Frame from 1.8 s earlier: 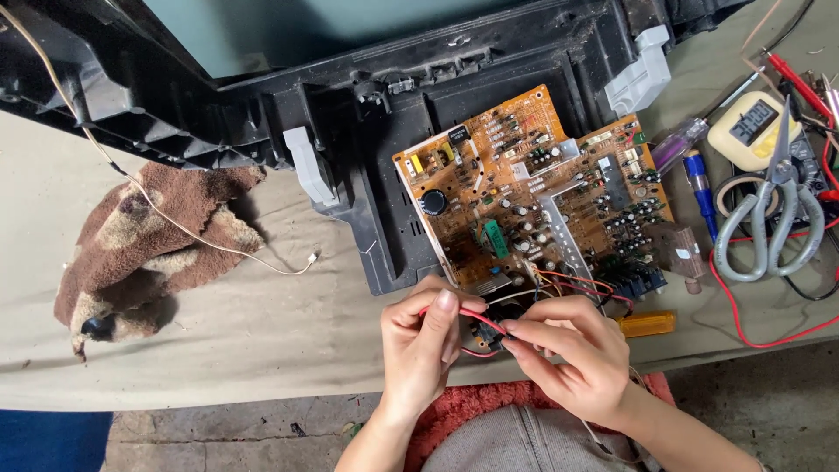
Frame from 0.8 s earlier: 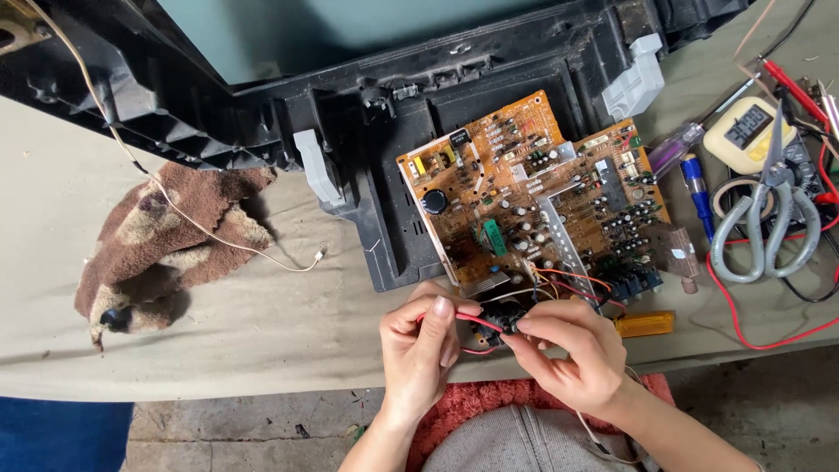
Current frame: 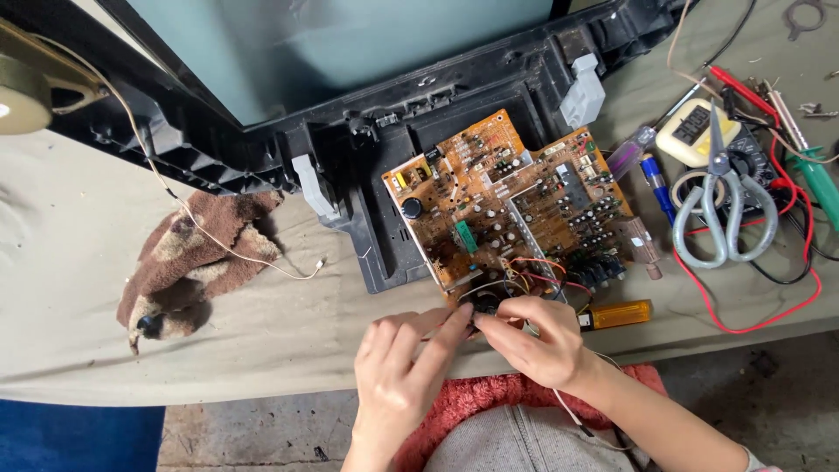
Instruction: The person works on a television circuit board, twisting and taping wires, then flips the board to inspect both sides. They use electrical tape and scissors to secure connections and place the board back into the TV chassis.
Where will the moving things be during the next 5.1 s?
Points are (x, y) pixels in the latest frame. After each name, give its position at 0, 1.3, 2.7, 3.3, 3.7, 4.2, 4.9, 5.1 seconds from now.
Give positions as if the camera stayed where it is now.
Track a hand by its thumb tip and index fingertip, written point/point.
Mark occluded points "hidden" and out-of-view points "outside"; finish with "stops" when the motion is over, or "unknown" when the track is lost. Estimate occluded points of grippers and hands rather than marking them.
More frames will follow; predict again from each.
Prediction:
red wire: (439, 328) hidden (434, 348) (402, 338) stops
gray-handled scissors: (721, 194) (735, 200) (806, 163) stops
roll of black electrical tape: (699, 191) (699, 191) (699, 191) (623, 389) (567, 408) (563, 425) (561, 418) (576, 411)
left hand: (450, 332)/(464, 306) (497, 328)/(474, 355) (436, 358)/(494, 343) (576, 471)/(575, 424) (551, 427)/(546, 441) (564, 452)/(554, 410) (557, 448)/(571, 405) outside/(545, 437)
right hand: (484, 326)/(486, 320) (674, 251)/(692, 237) (726, 240)/(711, 215) outside/(637, 448) outside/(560, 466) outside outside outside/(593, 471)

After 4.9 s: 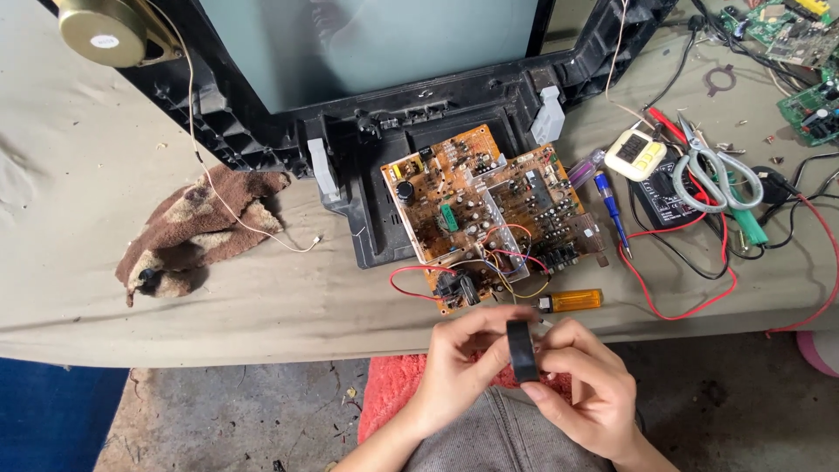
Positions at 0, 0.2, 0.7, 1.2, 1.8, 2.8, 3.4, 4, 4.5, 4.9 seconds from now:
roll of black electrical tape: (522, 351) (534, 349) (556, 363) (554, 374) (552, 371) (526, 356) (530, 350) stops
left hand: (515, 339)/(528, 316) (501, 345)/(506, 320) (526, 386)/(528, 370) (510, 376)/(525, 383) (509, 382)/(525, 381) (479, 363)/(492, 376) (501, 366)/(502, 359) stops
right hand: (530, 385)/(535, 377) (534, 382)/(543, 372) (538, 396)/(545, 377) (529, 395)/(537, 381) (534, 399)/(538, 384) (513, 388)/(520, 368) (520, 377)/(520, 364) stops

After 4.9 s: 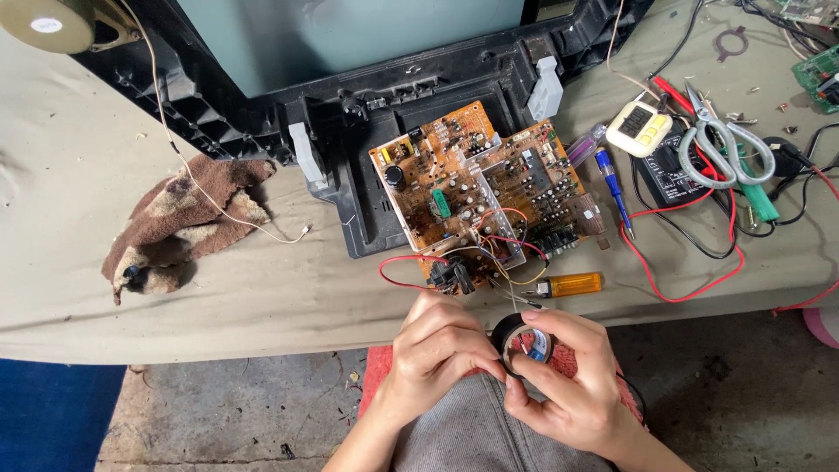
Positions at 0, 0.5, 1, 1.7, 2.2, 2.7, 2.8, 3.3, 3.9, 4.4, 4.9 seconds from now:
gray-handled scissors: (718, 143) (718, 143) (718, 143) (718, 143) (718, 143) (718, 143) (718, 143) (718, 143) (789, 127) (596, 355) (471, 414)
roll of black electrical tape: (522, 344) (514, 349) (510, 349) (542, 328) (532, 336) (532, 336) (526, 330) (471, 320) (438, 299) (416, 302) (431, 309)
left hand: (491, 362)/(495, 356) (488, 347)/(485, 357) (486, 345)/(479, 366) (472, 369)/(483, 342) (492, 356)/(485, 365) (493, 376)/(477, 366) (496, 371)/(477, 362) (438, 358)/(453, 336) (364, 362)/(411, 319) (330, 372)/(380, 320) (360, 374)/(404, 321)
right hand: (512, 375)/(513, 360) (504, 382)/(505, 367) (498, 376)/(499, 362) (523, 331)/(536, 331) (509, 345)/(526, 341) (512, 379)/(540, 329) (516, 392)/(532, 334) (781, 174)/(793, 158) (760, 138)/(801, 127) (636, 382)/(584, 379) (538, 441)/(483, 456)

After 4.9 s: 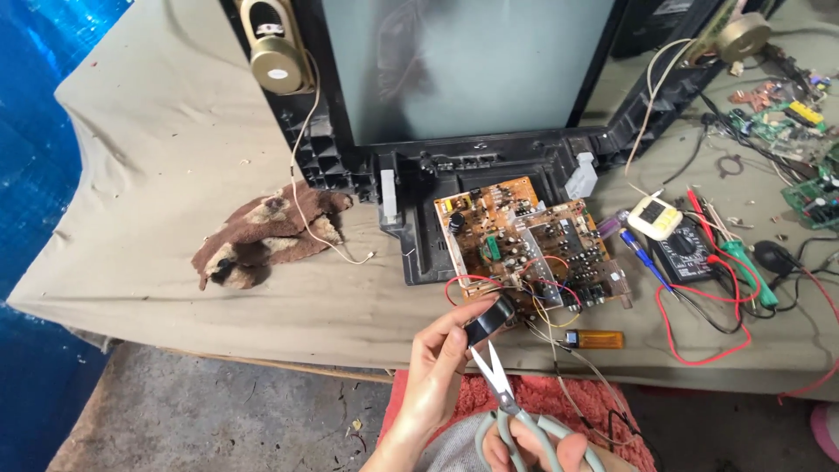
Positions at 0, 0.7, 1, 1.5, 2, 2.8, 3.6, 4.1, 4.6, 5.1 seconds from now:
red wire: (448, 285) (448, 285) (448, 285) (448, 285) (448, 285) (448, 285) (466, 288) (467, 293) stops
gray-handled scissors: (515, 420) (540, 417) (666, 334) (646, 261) stops
roll of black electrical tape: (488, 321) (493, 333) (397, 276) (359, 253) stops
small strip of black tape: hidden hidden hidden hidden (545, 370) (541, 289) (503, 264) (501, 268) stops
left hand: (462, 330)/(490, 305) (485, 350)/(493, 351) (400, 288)/(405, 287) (375, 254)/(359, 238) (547, 369)/(521, 319) (487, 286)/(466, 248) (492, 262)/(490, 259) stops
right hand: (581, 438)/(522, 463) (583, 435)/(578, 442) (644, 331)/(637, 342) (648, 285)/(674, 261) (562, 375)/(547, 352) (556, 293)/(541, 285) (516, 265)/(508, 265) (514, 273)/(509, 271) (515, 276)/(507, 272) (507, 292)/(506, 279)

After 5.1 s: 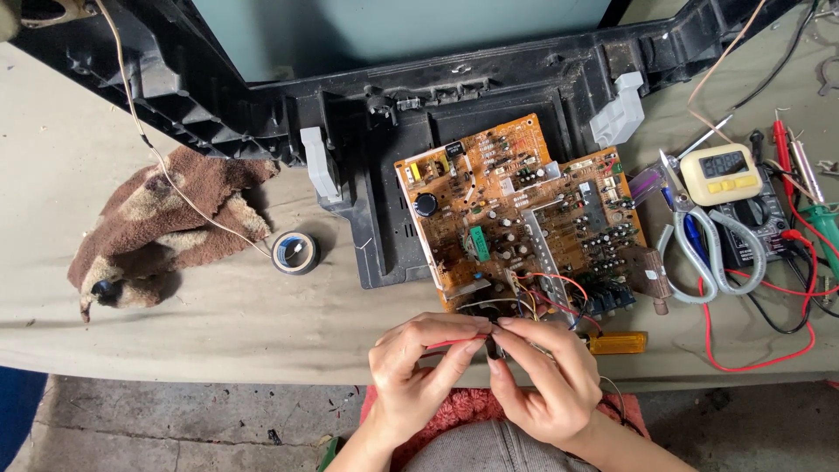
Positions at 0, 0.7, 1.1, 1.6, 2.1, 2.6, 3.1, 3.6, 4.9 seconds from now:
red wire: (440, 344) (453, 357) (455, 358) (452, 353) (449, 341) (452, 342) (454, 346) (467, 362) (449, 361)
small strip of black tape: (492, 341) (501, 341) (510, 340) (509, 338) (507, 333) (512, 333) (516, 334) (519, 339) (506, 337)
left hand: (480, 343)/(473, 331) (503, 366)/(460, 300) (503, 359)/(467, 313) (492, 352)/(463, 322) (489, 342)/(451, 327) (489, 337)/(458, 326) (490, 337)/(460, 324) (513, 359)/(506, 347) (493, 350)/(480, 339)
right hand: (499, 360)/(499, 331) (497, 353)/(504, 320) (522, 354)/(512, 322) (517, 345)/(511, 322) (512, 340)/(528, 299) (533, 332)/(511, 303) (534, 326)/(506, 325) (527, 321)/(515, 327) (507, 364)/(513, 346)

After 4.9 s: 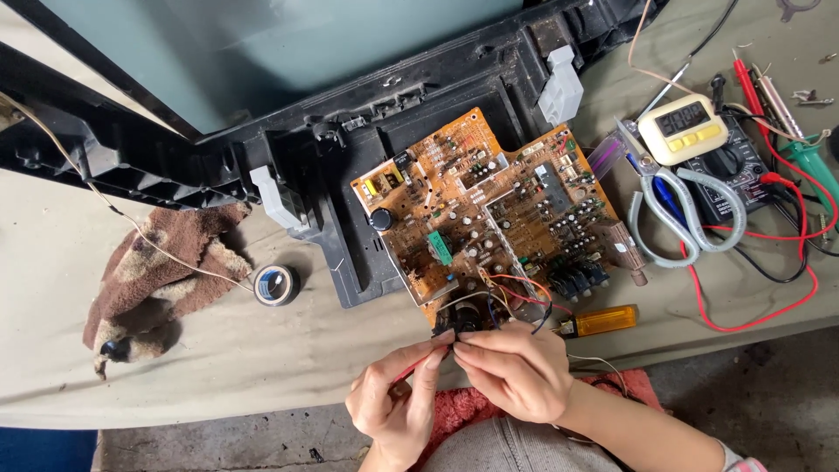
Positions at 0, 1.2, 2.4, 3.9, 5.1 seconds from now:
left hand: (439, 354)/(425, 344) (449, 359)/(406, 363) (457, 363)/(418, 367) (451, 363)/(406, 373) (400, 357)/(375, 342)
right hand: (462, 363)/(463, 346) (478, 346)/(473, 332) (478, 343)/(478, 344) (469, 348)/(477, 331) (483, 363)/(484, 339)

